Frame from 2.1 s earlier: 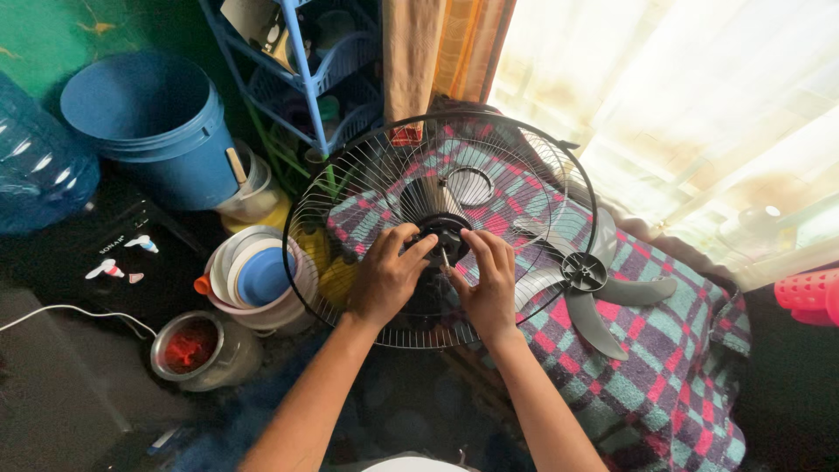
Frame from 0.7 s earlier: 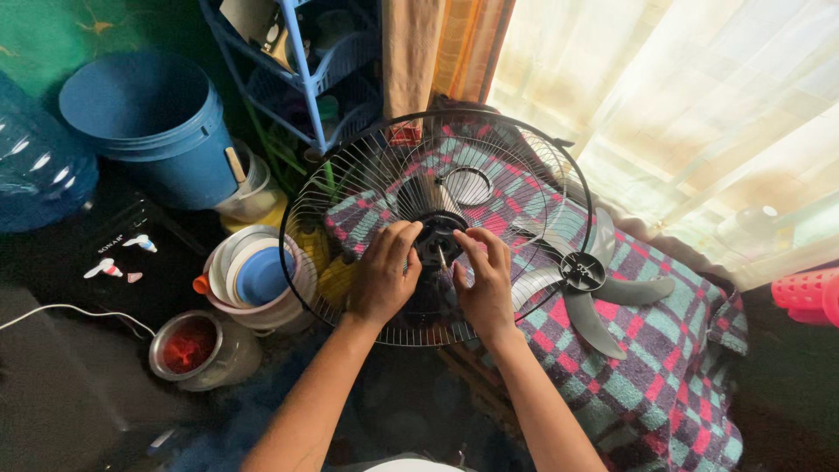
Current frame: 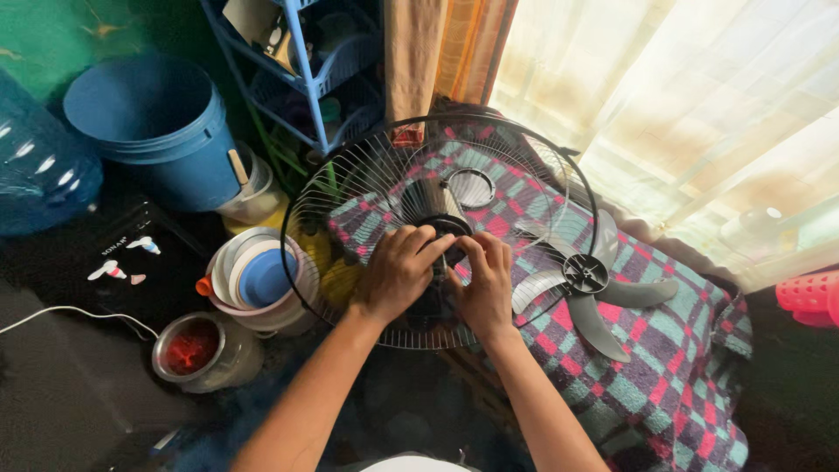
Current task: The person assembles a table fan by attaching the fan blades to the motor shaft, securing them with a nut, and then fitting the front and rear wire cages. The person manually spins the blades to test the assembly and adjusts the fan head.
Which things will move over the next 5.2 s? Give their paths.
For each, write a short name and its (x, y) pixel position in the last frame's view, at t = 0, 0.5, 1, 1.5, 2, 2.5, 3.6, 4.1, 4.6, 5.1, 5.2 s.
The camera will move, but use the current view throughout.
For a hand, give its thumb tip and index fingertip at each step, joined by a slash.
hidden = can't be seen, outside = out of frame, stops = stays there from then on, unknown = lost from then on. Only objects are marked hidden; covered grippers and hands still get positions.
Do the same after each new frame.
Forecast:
black fan with rear wire cage: (439, 227) (441, 235) (440, 240) (439, 220) (443, 222) (440, 225) (433, 232) (439, 232) (448, 244) (435, 245) (435, 247)
black plastic cage lock nut: (444, 246) (444, 257) (442, 259) (443, 240) (450, 240) (444, 240) (438, 244) (446, 246) (459, 258) (445, 262) (445, 263)
left hand: (427, 260)/(450, 234) (419, 276)/(425, 245) (484, 159)/(483, 127) (477, 118)/(461, 123) (477, 117)/(458, 121) (444, 113)/(458, 119) (472, 143)/(483, 140) (480, 146)/(487, 144) (493, 155)/(501, 151) (493, 149)/(506, 155) (488, 155)/(498, 158)
right hand: (449, 271)/(461, 236) (438, 275)/(459, 244) (434, 277)/(445, 245) (428, 255)/(446, 225) (438, 233)/(469, 237) (444, 231)/(447, 259) (424, 256)/(439, 237) (431, 243)/(457, 240) (452, 244)/(472, 257) (423, 260)/(463, 257) (415, 275)/(452, 252)

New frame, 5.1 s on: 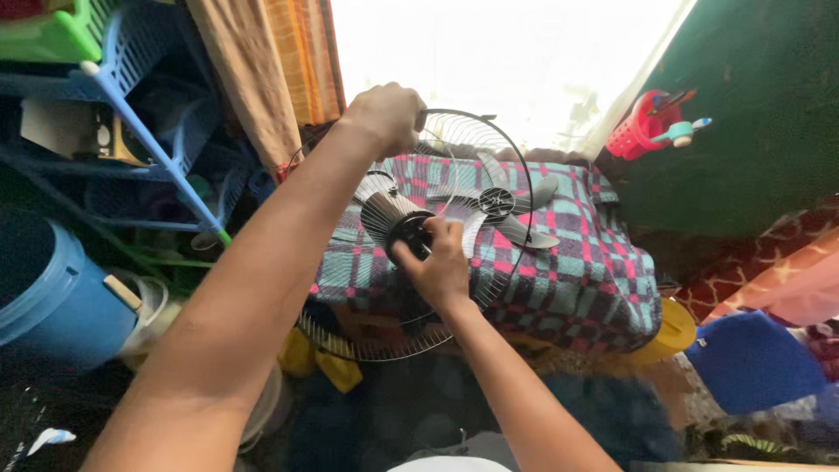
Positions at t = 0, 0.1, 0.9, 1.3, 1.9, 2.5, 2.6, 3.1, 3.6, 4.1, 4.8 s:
black fan with rear wire cage: (402, 228) (404, 228) (403, 227) (405, 226) (400, 257) (431, 271) (439, 274) (462, 284) (437, 284) (438, 278) (435, 277)
black plastic cage lock nut: (414, 239) (416, 239) (413, 237) (415, 235) (433, 286) (433, 286) (433, 286) (433, 286) (447, 296) (450, 289) (450, 285)
left hand: (406, 131)/(416, 131) (405, 137)/(412, 136) (410, 135)/(418, 135) (410, 132)/(421, 133) (338, 187)/(328, 184) (337, 281)/(329, 286) (349, 291)/(338, 296) (376, 349)/(355, 310) (397, 235)/(395, 228) (419, 234)/(426, 238) (411, 232)/(421, 236)
right hand: (398, 246)/(427, 225) (400, 261)/(418, 225) (403, 240)/(420, 218) (407, 234)/(426, 213) (502, 216)/(532, 214) (558, 224)/(538, 233) (562, 223)/(539, 232) (546, 263)/(564, 254) (454, 304)/(467, 276) (446, 291)/(469, 272) (444, 285)/(465, 270)

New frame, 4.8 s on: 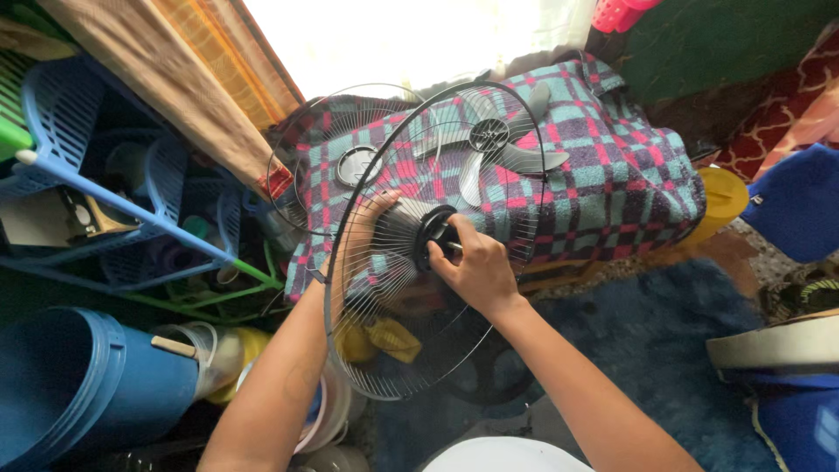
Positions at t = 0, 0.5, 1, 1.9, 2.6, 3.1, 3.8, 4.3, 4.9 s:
black fan with rear wire cage: (425, 236) (427, 233) (424, 256) (426, 286) (415, 296) stops
black plastic cage lock nut: (440, 240) (444, 239) (446, 274) stops
dark five-blade fan propeller: (489, 135) (489, 135) (489, 135) (489, 135) (489, 135) (478, 131) (551, 125) (605, 86) (571, 136)
left hand: (387, 196)/(400, 196) (389, 195)/(399, 197) (338, 260)/(349, 244) (443, 437)/(402, 408) (678, 314)/(650, 309) (526, 150)/(523, 149) (580, 97)/(563, 97) (636, 63)/(654, 30) (594, 134)/(589, 132)
right hand: (430, 245)/(448, 221) (432, 239)/(450, 220) (546, 191)/(546, 192) (472, 131)/(460, 169) (481, 177)/(475, 172) (551, 153)/(544, 160) (652, 90)/(640, 92) (726, 2)/(644, 55) (664, 56)/(609, 98)

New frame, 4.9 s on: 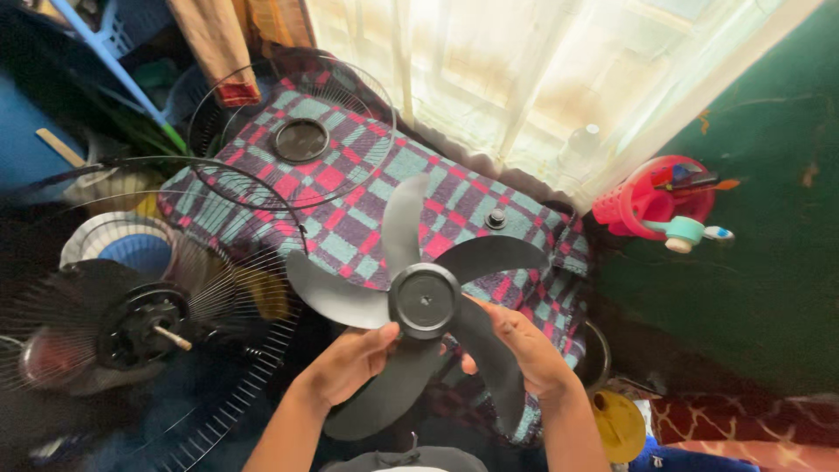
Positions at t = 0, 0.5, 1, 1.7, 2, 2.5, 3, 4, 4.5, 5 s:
dark five-blade fan propeller: (425, 300) (406, 303) (419, 264) (475, 272) (476, 261) (493, 195) (488, 245) (432, 280) (437, 294) (469, 195)
left hand: (392, 326)/(414, 316) (385, 325)/(398, 320) (392, 308)/(410, 296) (371, 331)/(388, 316) (353, 293)/(361, 275) (414, 406)/(426, 393) (339, 338)/(362, 338) (316, 248)/(333, 245) (314, 218)/(337, 210) (384, 364)/(383, 372)
right hand: (505, 316)/(456, 303) (515, 249)/(489, 243) (480, 288)/(465, 293) (511, 293)/(487, 278) (515, 295)/(492, 277) (515, 227)/(486, 200) (507, 281)/(474, 258) (472, 289)/(436, 294) (479, 310)/(451, 309) (525, 221)/(456, 206)

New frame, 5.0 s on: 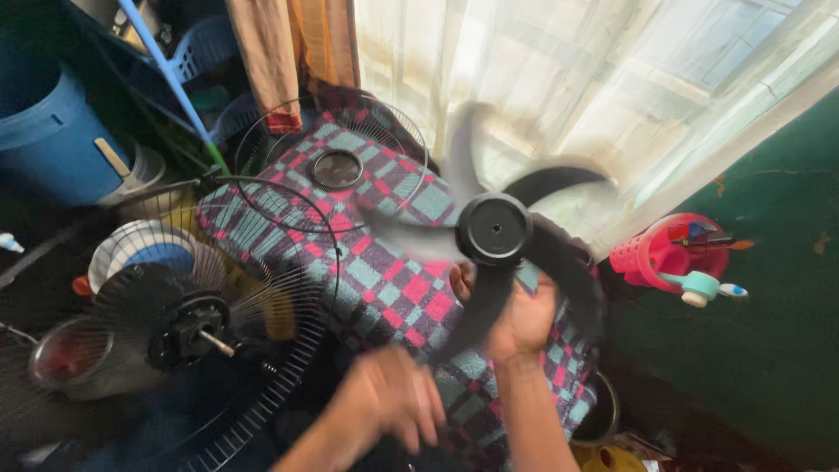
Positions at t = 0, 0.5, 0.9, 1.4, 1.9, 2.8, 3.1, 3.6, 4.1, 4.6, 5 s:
black fan with rear wire cage: (174, 321) (174, 321) (174, 321) (174, 321) (174, 321) (174, 321) (174, 321) (174, 321) (68, 315) (25, 300) (96, 298)
dark five-blade fan propeller: (494, 229) (496, 308) (472, 298) (485, 327) (453, 303) (447, 296) (466, 309) (470, 308) (344, 316) (351, 296) (409, 268)
left hand: (413, 382)/(410, 390) (306, 307)/(353, 307) (375, 304)/(393, 292) (391, 288)/(408, 286) (359, 225)/(374, 228) (273, 303)/(328, 271) (301, 323)/(339, 301) (16, 425)/outside outside outside outside
right hand: (552, 258)/(489, 239) (555, 307)/(505, 295) (497, 305)/(470, 296) (498, 317)/(473, 309) (488, 344)/(467, 327) (524, 298)/(444, 284) (529, 331)/(474, 314) (463, 363)/(452, 347) (348, 360)/(332, 340) (383, 300)/(339, 312) (427, 278)/(401, 267)

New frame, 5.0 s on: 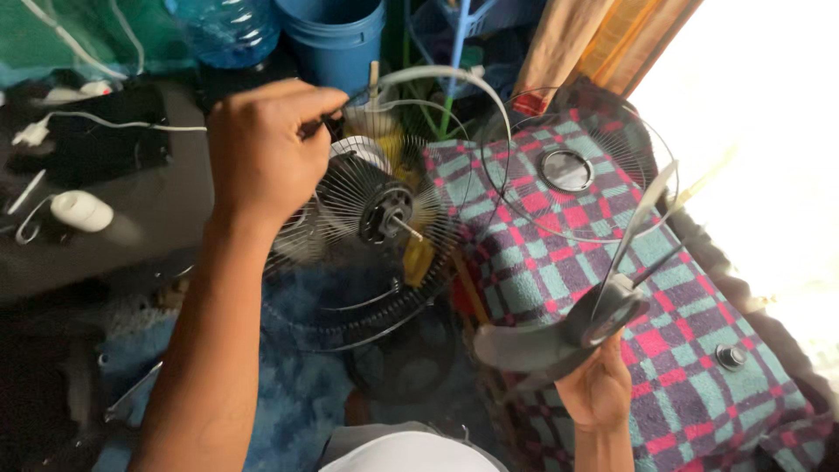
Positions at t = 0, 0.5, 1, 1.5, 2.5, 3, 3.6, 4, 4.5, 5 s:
black fan with rear wire cage: (374, 207) (384, 223) (388, 226) (389, 224) (384, 239) stops
dark five-blade fan propeller: (608, 312) (566, 301) (444, 289) (418, 267) (398, 274) (444, 302) (412, 283) (403, 278) (396, 273) (391, 273)
left hand: (318, 118)/(338, 93) (331, 128)/(353, 118) (358, 145)/(355, 137) (377, 169)/(362, 163) (358, 182)/(361, 182) (349, 183)/(356, 183) (350, 179)/(355, 179) (352, 184)/(355, 181) (346, 182)/(361, 180) (349, 181)/(366, 177)
right hand: (621, 332)/(601, 307) (582, 306)/(529, 308) (449, 300)/(444, 296) (425, 275)/(415, 263) (373, 294)/(430, 248) (440, 307)/(461, 279) (377, 297)/(437, 259) (369, 290)/(424, 252) (369, 275)/(424, 245) (371, 277)/(421, 247)

